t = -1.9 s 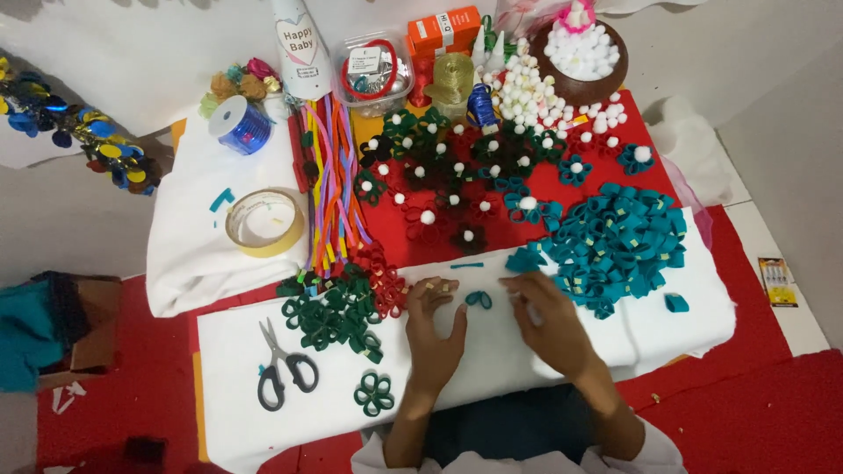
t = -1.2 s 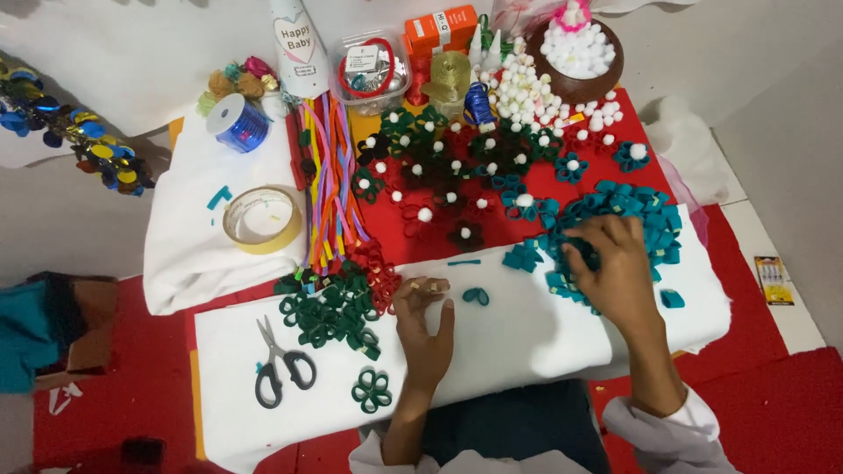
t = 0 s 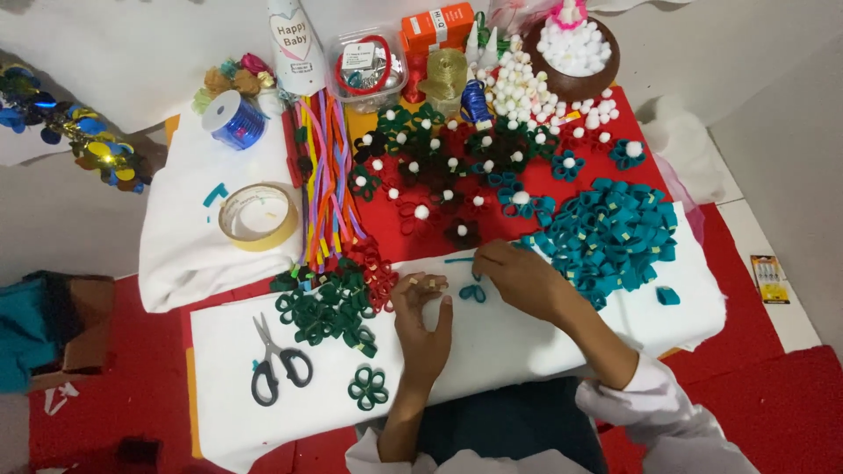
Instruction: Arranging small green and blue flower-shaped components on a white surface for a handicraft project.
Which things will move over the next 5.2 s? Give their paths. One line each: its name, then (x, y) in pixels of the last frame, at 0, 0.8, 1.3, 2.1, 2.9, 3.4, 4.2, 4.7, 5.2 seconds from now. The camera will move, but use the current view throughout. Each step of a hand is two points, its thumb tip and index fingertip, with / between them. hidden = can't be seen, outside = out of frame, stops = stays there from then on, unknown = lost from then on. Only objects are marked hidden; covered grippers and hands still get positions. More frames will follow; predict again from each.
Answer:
teal felt loop: hidden hidden hidden hidden (513, 303) (510, 300) (504, 296) (508, 290) (476, 273)
right hand: (491, 268)/(480, 269) (463, 271)/(467, 270) (563, 247)/(560, 242) (558, 262)/(557, 256) (517, 301)/(517, 305) (520, 295)/(516, 297) (499, 277)/(503, 275) (517, 286)/(513, 283) (482, 263)/(480, 263)

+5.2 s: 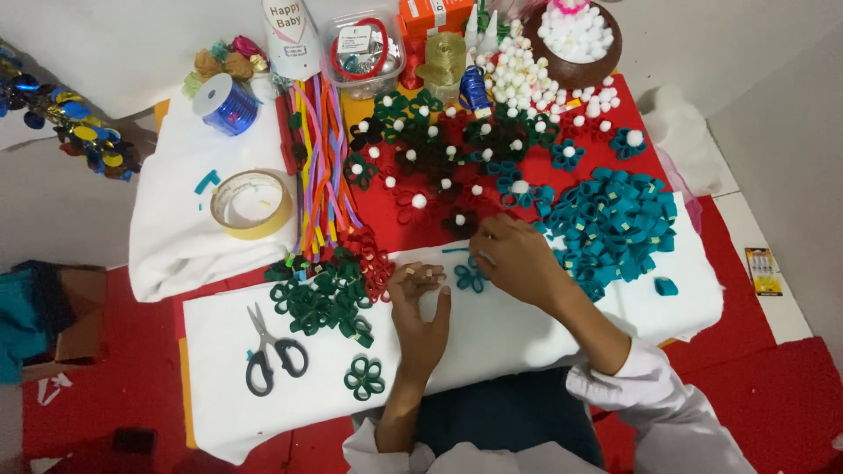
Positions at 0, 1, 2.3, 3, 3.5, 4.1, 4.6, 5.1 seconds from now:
white pom-pom: hidden hidden (603, 69) (475, 275) stops
right hand: (479, 254)/(477, 254) (618, 100)/(613, 86) (621, 66)/(600, 56) (479, 278)/(466, 267) (499, 275)/(490, 259) (482, 271)/(471, 266) (488, 276)/(485, 271) (483, 299)/(461, 266)

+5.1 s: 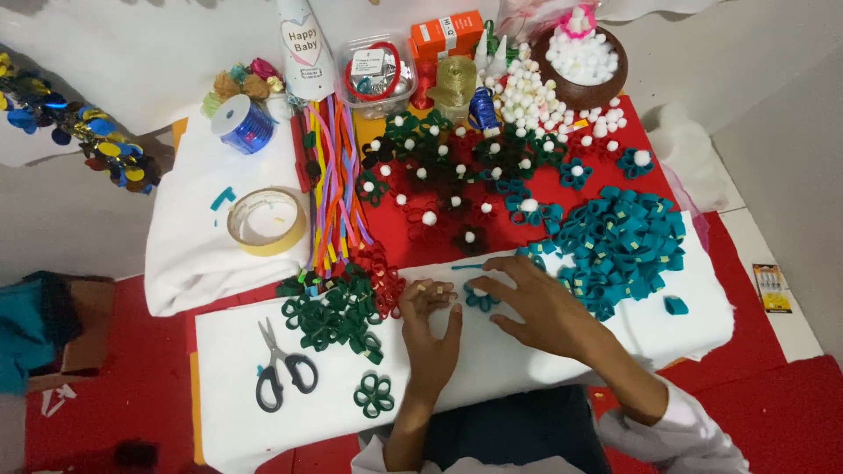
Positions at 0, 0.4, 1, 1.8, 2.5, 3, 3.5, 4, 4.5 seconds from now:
teal felt flower: (479, 298) (480, 297) (480, 299) (480, 288) (581, 184) (554, 178) (548, 186) hidden hidden
white pom-pom: (479, 291) (482, 293) hidden hidden (587, 180) (559, 176) hidden hidden hidden
left hand: (457, 306)/(431, 282) (456, 307)/(431, 285) (455, 303)/(429, 281) (422, 307)/(406, 296) stops
right hand: (493, 316)/(472, 282) (490, 315)/(477, 286) (492, 316)/(473, 286) (492, 310)/(469, 291) (571, 205)/(561, 173) (544, 198)/(535, 173) (553, 199)/(549, 184) (540, 204)/(539, 195) (533, 207)/(526, 198)

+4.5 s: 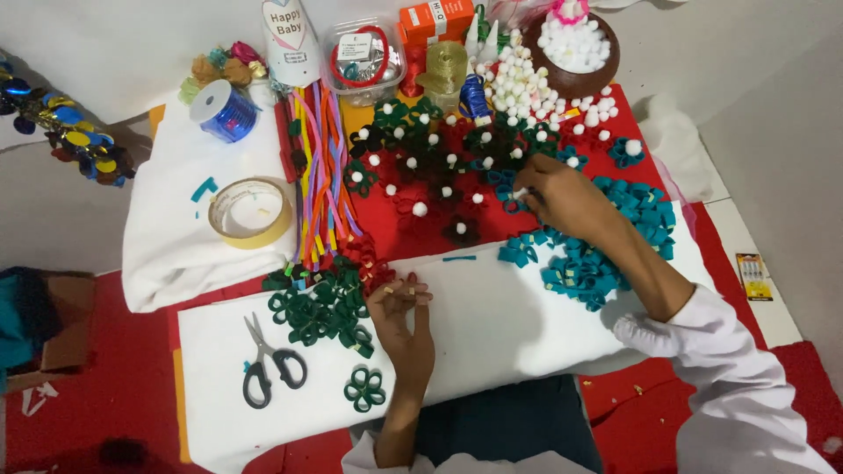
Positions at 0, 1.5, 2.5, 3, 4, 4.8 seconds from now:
teal felt loop: hidden hidden hidden (546, 277) (470, 294) (473, 290)
left hand: (417, 297)/(398, 285) (417, 298)/(401, 285) (427, 297)/(413, 287) (446, 301)/(420, 283) (466, 314)/(459, 296) (462, 314)/(455, 292)
right hand: (524, 199)/(517, 189) (587, 236)/(576, 230) (497, 291)/(491, 281) (528, 263)/(534, 263) (478, 298)/(480, 299) (481, 286)/(471, 280)

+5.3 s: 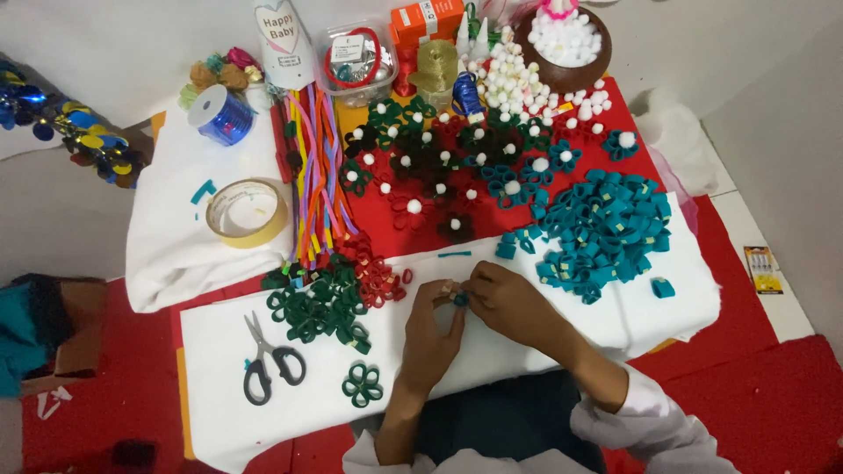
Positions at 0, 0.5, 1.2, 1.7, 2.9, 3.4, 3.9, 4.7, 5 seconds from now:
teal felt loop: hidden hidden (549, 273) (463, 310) stops
teal felt loop: hidden hidden hidden hidden (523, 235) (522, 235) (521, 236) (501, 293) (494, 295)
left hand: (462, 307)/(451, 284) (464, 309)/(445, 282) (437, 301)/(417, 285) (448, 304)/(428, 282) (441, 300)/(419, 278) stops
right hand: (469, 298)/(459, 288) (486, 287)/(471, 280) (537, 258)/(542, 261) (473, 306)/(477, 311) (531, 230)/(528, 224) (532, 244)/(530, 237) (526, 232)/(526, 232) (506, 289)/(489, 279) (499, 305)/(488, 285)

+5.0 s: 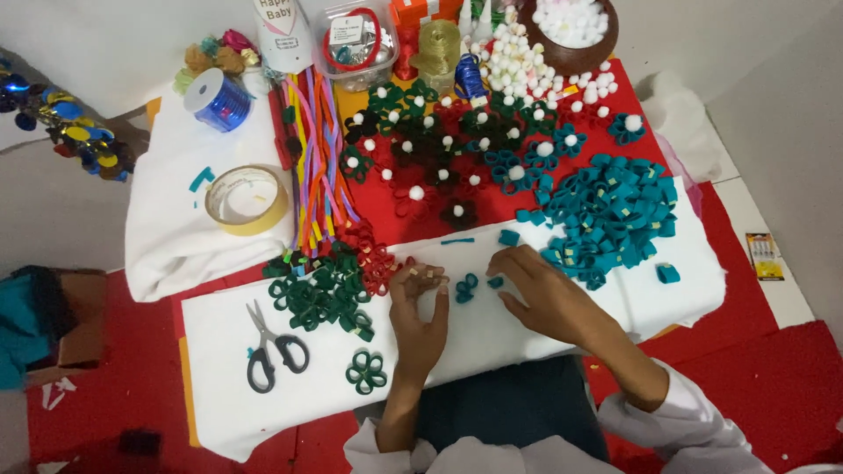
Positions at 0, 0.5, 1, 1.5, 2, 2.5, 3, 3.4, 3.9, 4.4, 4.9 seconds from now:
teal felt loop: hidden hidden hidden hidden (530, 246) (529, 247) (500, 296) (482, 298) stops
left hand: (442, 287)/(421, 267) (445, 288)/(423, 267) (447, 288)/(423, 266) (447, 288)/(423, 266) (444, 286)/(423, 267) (445, 285)/(424, 264) (450, 302)/(426, 276) (463, 309)/(436, 280) (469, 309)/(441, 279) (466, 305)/(446, 282) (475, 307)/(449, 281)
right hand: (500, 291)/(489, 271) (487, 288)/(484, 283) (490, 289)/(485, 278) (576, 258)/(572, 249) (572, 257)/(565, 240) (536, 260)/(537, 240) (505, 306)/(504, 289) (485, 305)/(488, 291) (488, 303)/(489, 292) (489, 303)/(492, 291) (490, 306)/(497, 286)

